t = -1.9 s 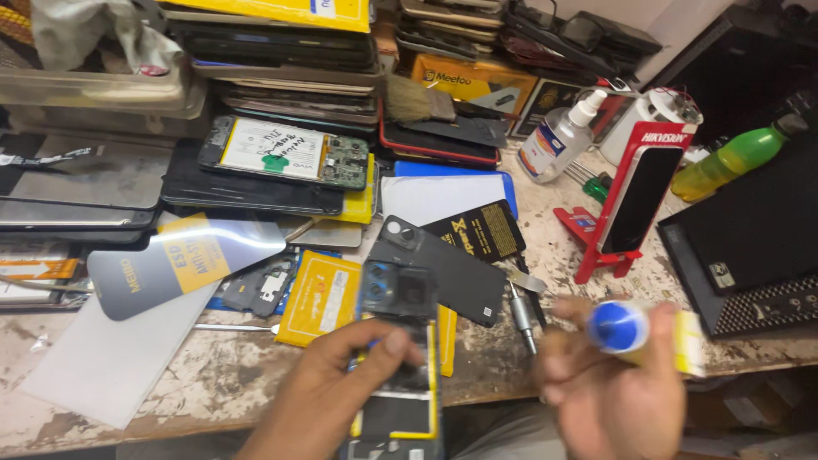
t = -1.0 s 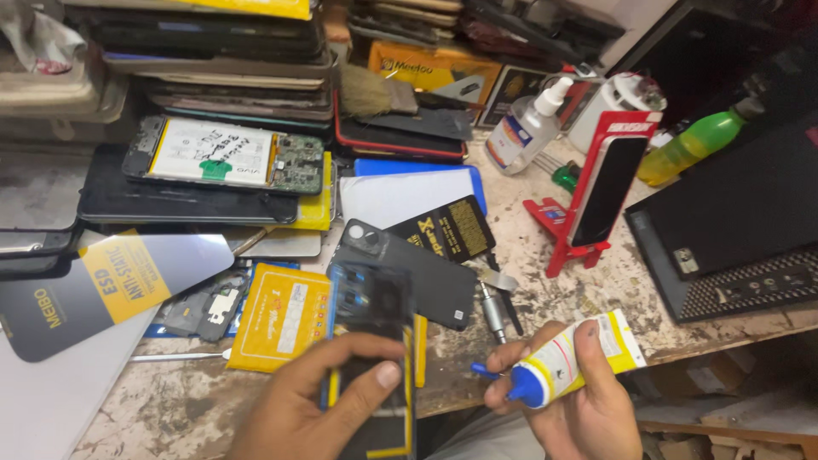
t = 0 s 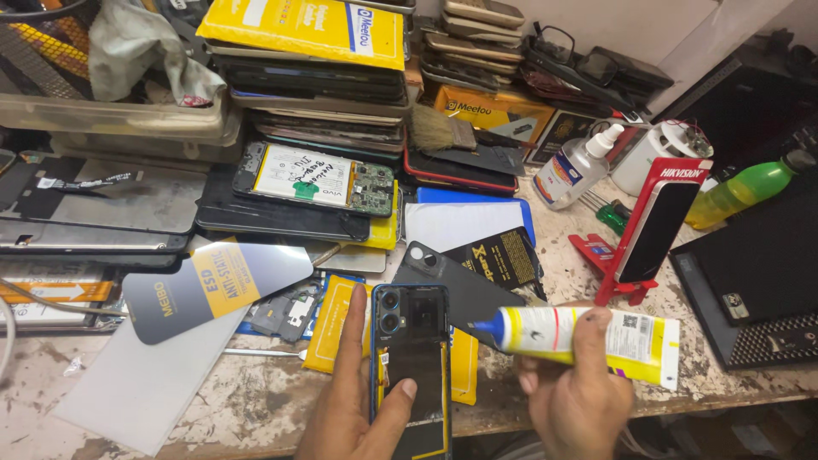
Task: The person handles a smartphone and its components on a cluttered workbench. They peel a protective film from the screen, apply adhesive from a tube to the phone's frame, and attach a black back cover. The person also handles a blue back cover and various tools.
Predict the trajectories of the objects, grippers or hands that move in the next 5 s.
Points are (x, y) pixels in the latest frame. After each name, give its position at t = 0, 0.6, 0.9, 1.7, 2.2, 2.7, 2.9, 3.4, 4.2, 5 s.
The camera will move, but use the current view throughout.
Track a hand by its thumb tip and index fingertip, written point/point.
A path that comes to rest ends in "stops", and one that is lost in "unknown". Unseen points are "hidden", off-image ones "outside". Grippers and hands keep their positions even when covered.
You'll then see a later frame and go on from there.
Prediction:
yellow and white glue tube: (582, 339) (530, 321) (532, 322) (546, 319) (540, 333) (535, 345) (536, 351) (535, 365) (538, 399) (540, 431)
right hand: (600, 318)/(560, 317) (524, 302)/(496, 307) (524, 298)/(497, 306) (546, 297)/(522, 311) (531, 312)/(517, 318) (534, 325)/(518, 330) (535, 332)/(520, 335) (536, 345)/(519, 345) (535, 377)/(525, 375) (538, 407)/(533, 409)

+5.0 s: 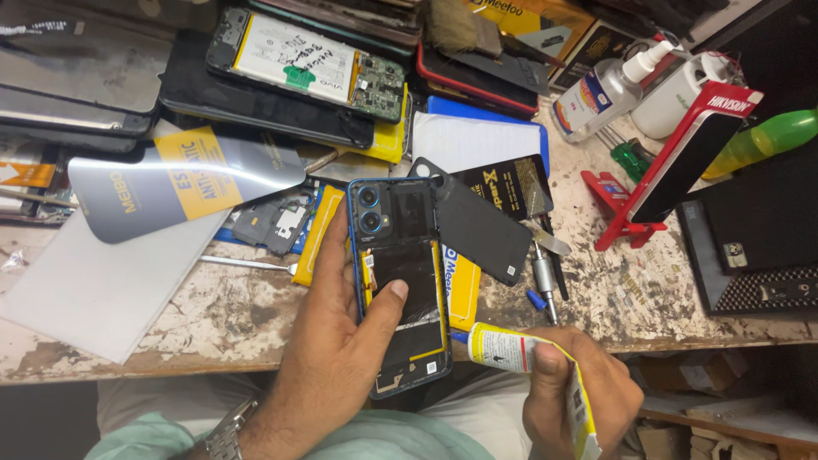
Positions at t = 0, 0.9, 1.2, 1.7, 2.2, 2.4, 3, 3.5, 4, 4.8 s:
yellow and white glue tube: (539, 356) (528, 391) (513, 392) (489, 391) (477, 368) (477, 354) (470, 316) (476, 280) (474, 254) (481, 200)
left hand: (398, 291)/(355, 206) (397, 287)/(351, 198) (398, 285)/(350, 198) (398, 274)/(356, 194) (363, 269)/(357, 198) (363, 274)/(355, 200) (362, 278)/(356, 200) (359, 281)/(356, 210) (363, 287)/(360, 209) (369, 293)/(368, 208)
right hand: (542, 334)/(533, 336) (532, 373)/(525, 366) (518, 371)/(512, 366) (495, 370)/(492, 365) (479, 352)/(477, 347) (478, 335)/(474, 335) (471, 296)/(477, 293) (476, 257)/(476, 263) (473, 229)/(475, 239) (486, 176)/(489, 188)

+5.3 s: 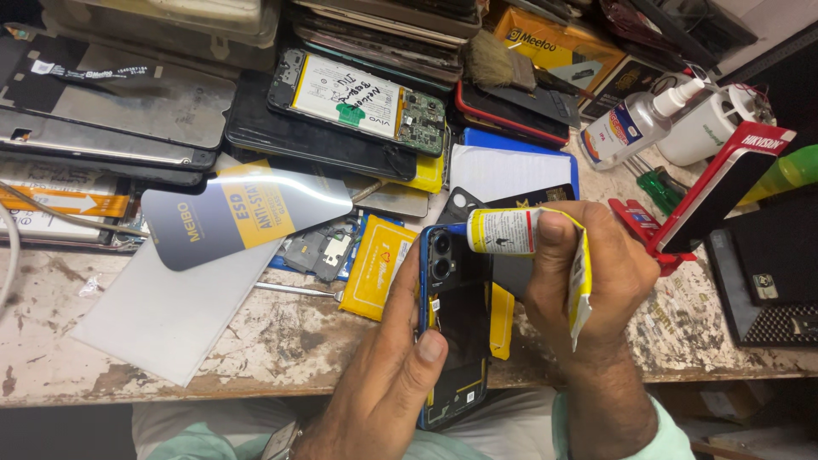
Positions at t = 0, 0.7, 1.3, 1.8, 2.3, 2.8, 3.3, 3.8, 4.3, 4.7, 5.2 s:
blue smartphone with exposed battery: (455, 322) (455, 322) (448, 322) (411, 309) (400, 326) (451, 344) (456, 360) (453, 360) (450, 364) (433, 353) (417, 354)
yellow and white glue tube: (539, 233) (554, 233) (659, 257) (460, 367) (414, 386) (476, 413) (484, 431) (481, 431) (475, 435) (458, 421) (659, 285)
small blue glue cap: (569, 329) (569, 329) (569, 329) (569, 329) (569, 329) (589, 319) (537, 323) (536, 327) (510, 342) (473, 332) (638, 243)
left hand: (433, 334)/(416, 243) (429, 334)/(410, 247) (432, 329)/(400, 241) (419, 378)/(428, 343) (387, 378)/(397, 348) (455, 405)/(462, 386) (468, 428)/(470, 406) (462, 427)/(468, 405) (458, 425)/(465, 408) (442, 402)/(453, 394) (419, 367)/(395, 271)
right hand: (549, 207)/(549, 222) (563, 210)/(563, 224) (662, 229)/(622, 231) (450, 386)/(457, 383) (590, 319)/(592, 308) (598, 330)/(598, 307) (558, 328)/(542, 305) (557, 333)/(547, 309) (527, 346)/(519, 322) (473, 408)/(492, 318) (641, 283)/(653, 249)

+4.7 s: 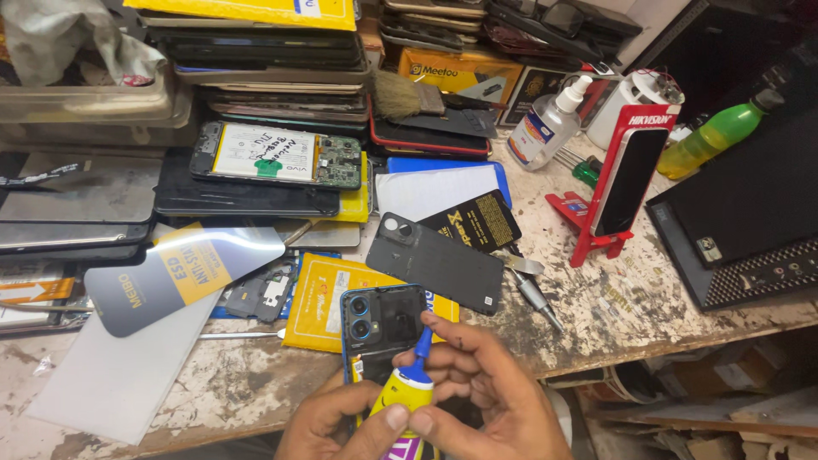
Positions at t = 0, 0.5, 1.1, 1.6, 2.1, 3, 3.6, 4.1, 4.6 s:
blue smartphone with exposed battery: (386, 369) (338, 380) (373, 388) (287, 350) (287, 341) (283, 349) (256, 368) (266, 372) (282, 360)
yellow and white glue tube: (397, 428) (579, 264) (576, 310) stops
small blue glue cap: (423, 342) (565, 229) (533, 247) stops
phone back cover, black inside and blue outside: (436, 262) (436, 262) (436, 262) (437, 261) (467, 269) (454, 373) (459, 342) (398, 369) (527, 298)
left hand: (397, 414)/(412, 406) (361, 383)/(327, 297) (389, 398)/(340, 293) (314, 360)/(267, 286) (328, 350)/(274, 279) (355, 345)/(367, 345) (359, 344)/(355, 349) (339, 349)/(348, 351) (349, 342)/(357, 320)
right hand: (419, 414)/(431, 325) (574, 266)/(577, 233) (410, 345)/(376, 310) (463, 304)/(480, 233) (498, 288)/(496, 268) (482, 377)/(493, 357) (501, 353)/(517, 334) (463, 422)/(463, 399) (546, 336)/(555, 308)

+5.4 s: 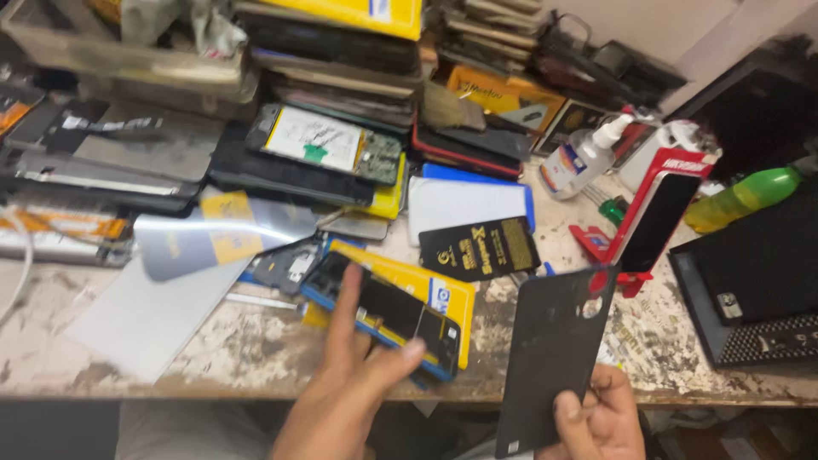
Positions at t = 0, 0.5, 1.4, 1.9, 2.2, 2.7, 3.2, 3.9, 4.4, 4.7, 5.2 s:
blue smartphone with exposed battery: (381, 309) (383, 282) stops
phone back cover, black inside and blue outside: (555, 362) (529, 358) (445, 349) (423, 344) (446, 356) (453, 358) (455, 348) (482, 343) (464, 337) (462, 333) (459, 331)
left hand: (405, 337)/(360, 270) (393, 392)/(370, 316) (443, 360)/(435, 349) (426, 345)/(436, 318) (445, 358)/(452, 337) (429, 326)/(431, 311) (422, 303)/(418, 290) (390, 287)/(382, 284) (434, 289)/(424, 280) (425, 288)/(415, 276) (410, 280)/(387, 288)
right hand: (562, 394)/(573, 370) (546, 397)/(561, 364) (497, 321)/(495, 310) (623, 280)/(617, 294) (527, 352)/(522, 321) (489, 343)/(487, 330) (479, 359)/(484, 352) (510, 344)/(513, 326) (484, 349)/(490, 336) (482, 346)/(490, 334) (490, 332)/(491, 316)

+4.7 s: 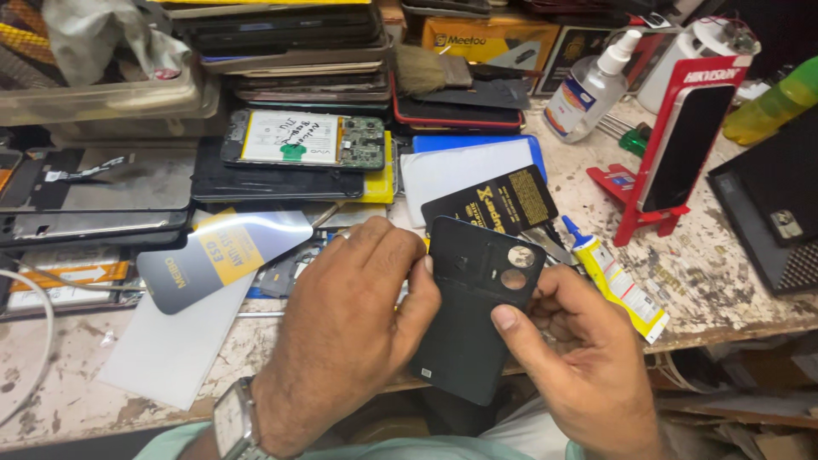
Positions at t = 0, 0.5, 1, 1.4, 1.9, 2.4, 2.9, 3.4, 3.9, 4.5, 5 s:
phone back cover, black inside and blue outside: (476, 309) (476, 305) (435, 311) (464, 281) (441, 282) (443, 284) (474, 275) (545, 267) (534, 282) (491, 383) (471, 346)
left hand: (425, 272)/(412, 261) (405, 268)/(385, 279) (384, 270)/(363, 263) (356, 305)/(362, 288) (380, 319)/(369, 303) (388, 321)/(363, 316) (298, 326)/(277, 316) (176, 318)/(183, 303) (421, 363)/(416, 352) (428, 433)/(414, 375) (377, 380)/(336, 296)
right hand: (501, 317)/(508, 303) (509, 301)/(507, 283) (473, 295)/(475, 287) (501, 267)/(499, 246) (476, 274)/(476, 257) (471, 272)/(477, 260) (511, 263)/(519, 253) (596, 265)/(594, 249) (572, 290)/(559, 257) (581, 383)/(544, 346) (504, 388)/(479, 322)

